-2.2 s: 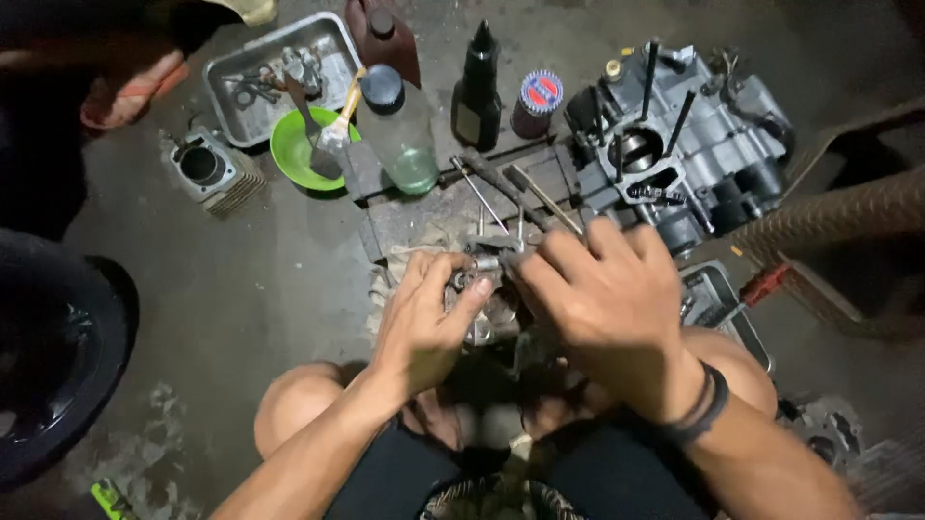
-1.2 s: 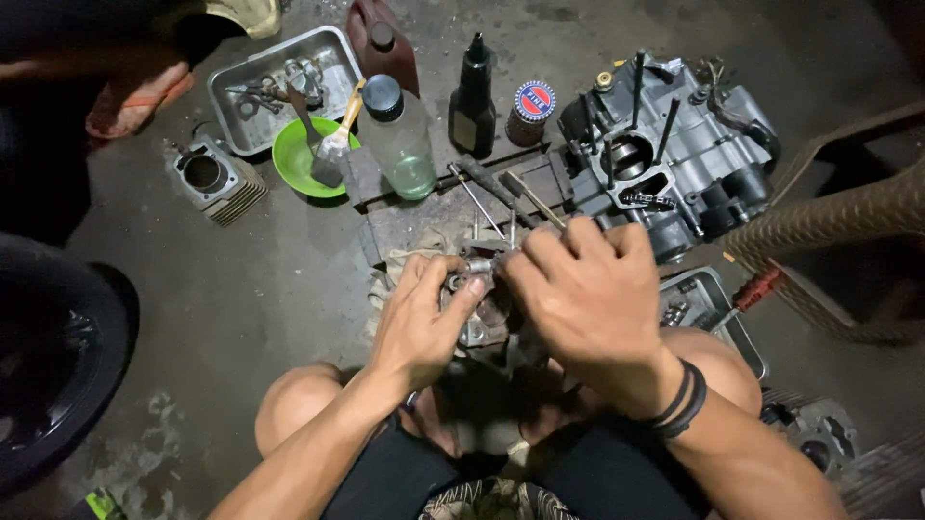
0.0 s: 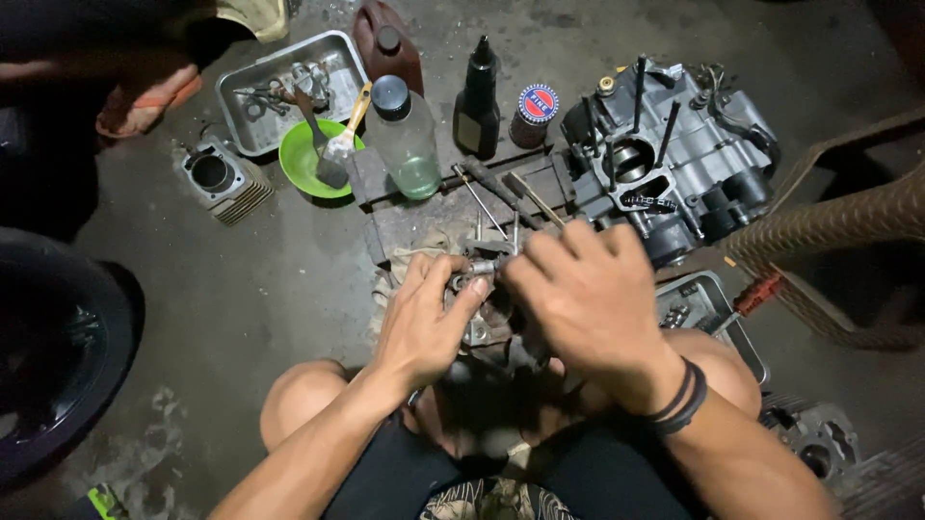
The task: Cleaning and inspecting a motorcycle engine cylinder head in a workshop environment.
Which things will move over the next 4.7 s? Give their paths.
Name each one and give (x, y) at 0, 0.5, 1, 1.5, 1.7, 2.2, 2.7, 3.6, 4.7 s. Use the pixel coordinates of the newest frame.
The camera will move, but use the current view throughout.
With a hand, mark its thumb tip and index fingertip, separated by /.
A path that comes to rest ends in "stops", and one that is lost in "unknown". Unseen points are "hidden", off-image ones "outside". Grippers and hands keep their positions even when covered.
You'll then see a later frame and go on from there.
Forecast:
aluminium cylinder head: (484, 300) (483, 300) (482, 299) (485, 296) (484, 298) (487, 297) (499, 304) (482, 290) (444, 290)
small wire brush: hidden hidden hidden hidden hidden hidden (550, 299) (614, 230) (468, 339)
left hand: (477, 285)/(465, 266) (471, 284)/(461, 265) (468, 281)/(461, 265) (469, 281)/(461, 267) (465, 283)/(460, 268) (467, 282)/(461, 267) (514, 339)/(477, 267) (485, 336)/(456, 268) (437, 356)/(423, 259)
right hand: (519, 259)/(529, 262) (514, 277)/(518, 274) (492, 309)/(511, 300) (489, 343)/(513, 340) (481, 358)/(503, 354) (493, 377)/(490, 354) (569, 290)/(554, 284) (632, 251)/(640, 223) (504, 365)/(486, 341)

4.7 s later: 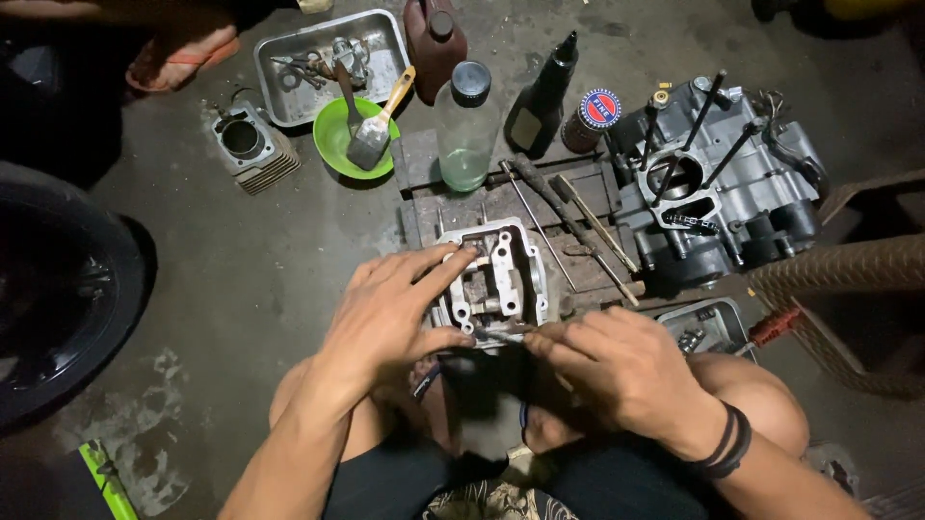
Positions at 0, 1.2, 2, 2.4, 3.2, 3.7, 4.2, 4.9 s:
small wire brush: (513, 334) (502, 320) (529, 313) (500, 329) (495, 325) (516, 315) (534, 285) (523, 287)
left hand: (470, 348)/(467, 247) (463, 342)/(470, 242) (471, 336)/(475, 248) (472, 338)/(476, 248) (474, 342)/(475, 252) (477, 328)/(475, 236) (488, 304)/(477, 219) (488, 303)/(473, 222)
right hand: (548, 365)/(533, 338) (561, 393)/(518, 315) (540, 330)/(549, 320) (513, 336)/(532, 332) (515, 328)/(518, 325) (552, 332)/(532, 319) (569, 299)/(556, 284) (549, 298)/(542, 285)

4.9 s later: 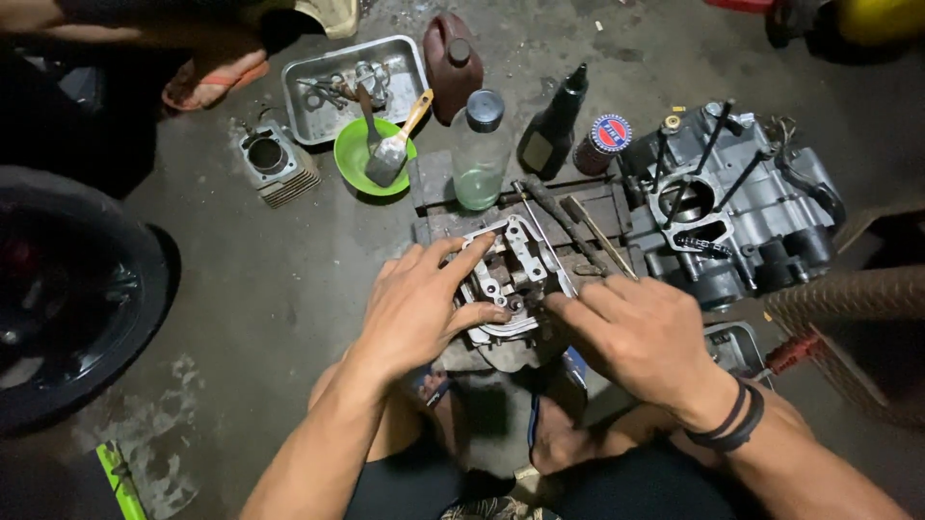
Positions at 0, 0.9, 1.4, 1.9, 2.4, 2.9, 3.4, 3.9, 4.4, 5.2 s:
left hand: (506, 314)/(491, 235) (511, 317)/(498, 236) (510, 313)/(500, 234) (511, 313)/(498, 233) (510, 316)/(497, 233) (509, 316)/(497, 236) (508, 318)/(498, 236) (509, 322)/(498, 239) (509, 329)/(497, 242) (507, 334)/(499, 244)
right hand: (566, 311)/(559, 298) (585, 306)/(559, 307) (579, 309)/(562, 301) (569, 318)/(560, 303) (570, 311)/(566, 305) (572, 321)/(572, 307) (559, 315)/(566, 306) (572, 301)/(574, 297) (550, 335)/(561, 331) (579, 305)/(569, 305)

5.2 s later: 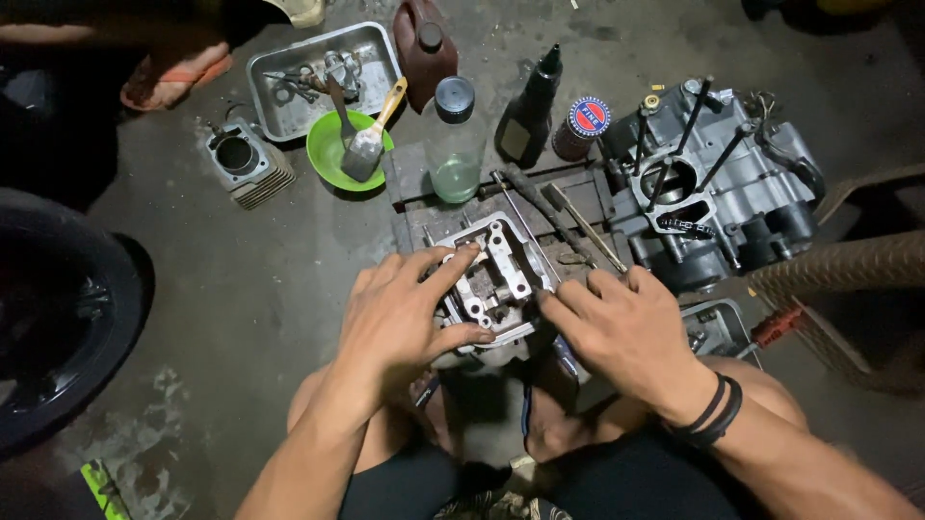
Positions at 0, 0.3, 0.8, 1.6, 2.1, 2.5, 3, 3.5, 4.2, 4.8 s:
small wire brush: (532, 296) (537, 299) (530, 304) (520, 316) (534, 306) (529, 329) (535, 344) (531, 335) (540, 322) (529, 342)
left hand: (488, 335)/(475, 243) (488, 334)/(476, 246) (490, 335)/(478, 245) (487, 332)/(476, 243) (484, 344)/(475, 257) (480, 348)/(477, 274) (495, 358)/(477, 290) (488, 361)/(475, 289) (482, 359)/(473, 287) (480, 361)/(474, 287)
right hand: (559, 301)/(549, 301) (566, 308)/(560, 306) (548, 313)/(548, 311) (546, 328)/(546, 325) (551, 310)/(555, 305) (541, 334)/(563, 329) (530, 345)/(554, 341) (533, 338)/(558, 338) (559, 342)/(567, 321) (533, 340)/(559, 344)

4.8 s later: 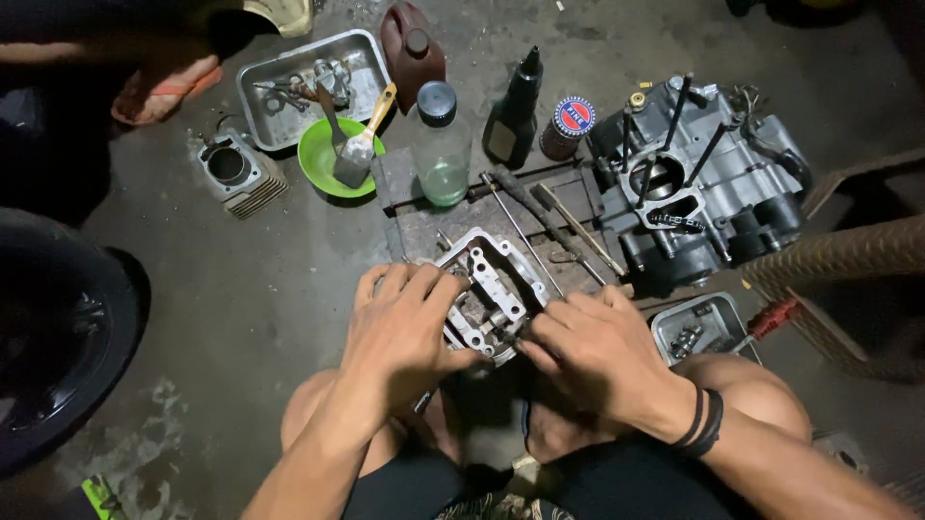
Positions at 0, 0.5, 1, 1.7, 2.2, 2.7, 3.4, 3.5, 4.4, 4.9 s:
aluminium cylinder head: (481, 296) (480, 293) (479, 296) (479, 294) (479, 295) (480, 294) (481, 294) (477, 294) (473, 277) (472, 279)
small wire brush: (517, 341) (510, 346) (520, 328) (512, 332) (526, 315) (532, 296) (537, 336) (534, 310) (514, 304) (528, 300)
left hand: (471, 361)/(463, 287) (476, 354)/(458, 282) (473, 360)/(457, 287) (468, 355)/(458, 281) (472, 355)/(458, 282) (478, 355)/(460, 278) (475, 358)/(457, 283) (478, 362)/(461, 283) (460, 295)/(454, 257) (470, 311)/(460, 267)
right hand: (522, 338)/(548, 341) (511, 341)/(536, 340) (539, 334)/(546, 324) (517, 335)/(541, 336) (527, 316)/(549, 317) (538, 303)/(560, 299) (527, 341)/(546, 328) (540, 313)/(557, 308) (541, 310)/(538, 298) (557, 294)/(539, 287)

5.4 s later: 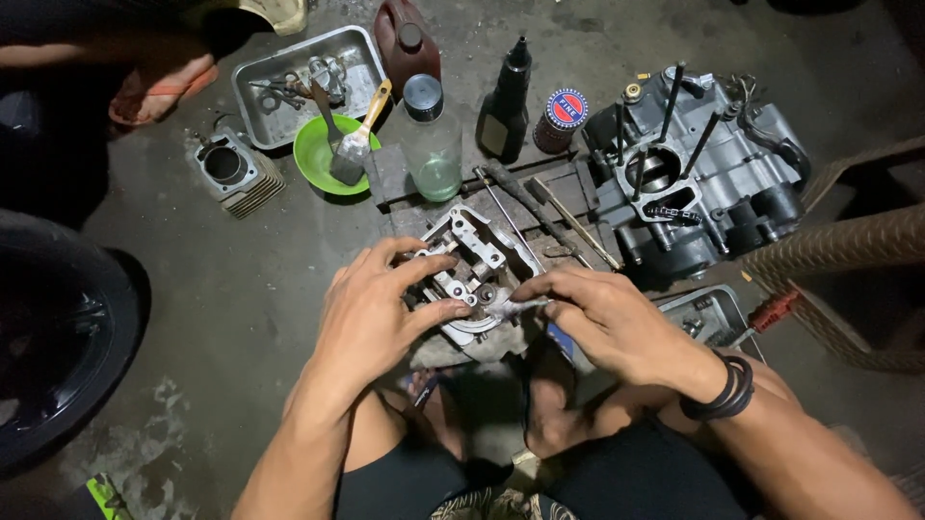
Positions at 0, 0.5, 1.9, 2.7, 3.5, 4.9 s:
small wire brush: (517, 305) (506, 296) (505, 278) (505, 297) (495, 298) (513, 293)
left hand: (466, 307)/(454, 265) (466, 304)/(454, 263) (467, 309)/(455, 260) (470, 337)/(452, 255) stops
right hand: (547, 303)/(521, 300) (522, 306)/(519, 288) (526, 280)/(540, 279) (517, 307)/(538, 312) (515, 308)/(533, 312) (534, 304)/(539, 306)

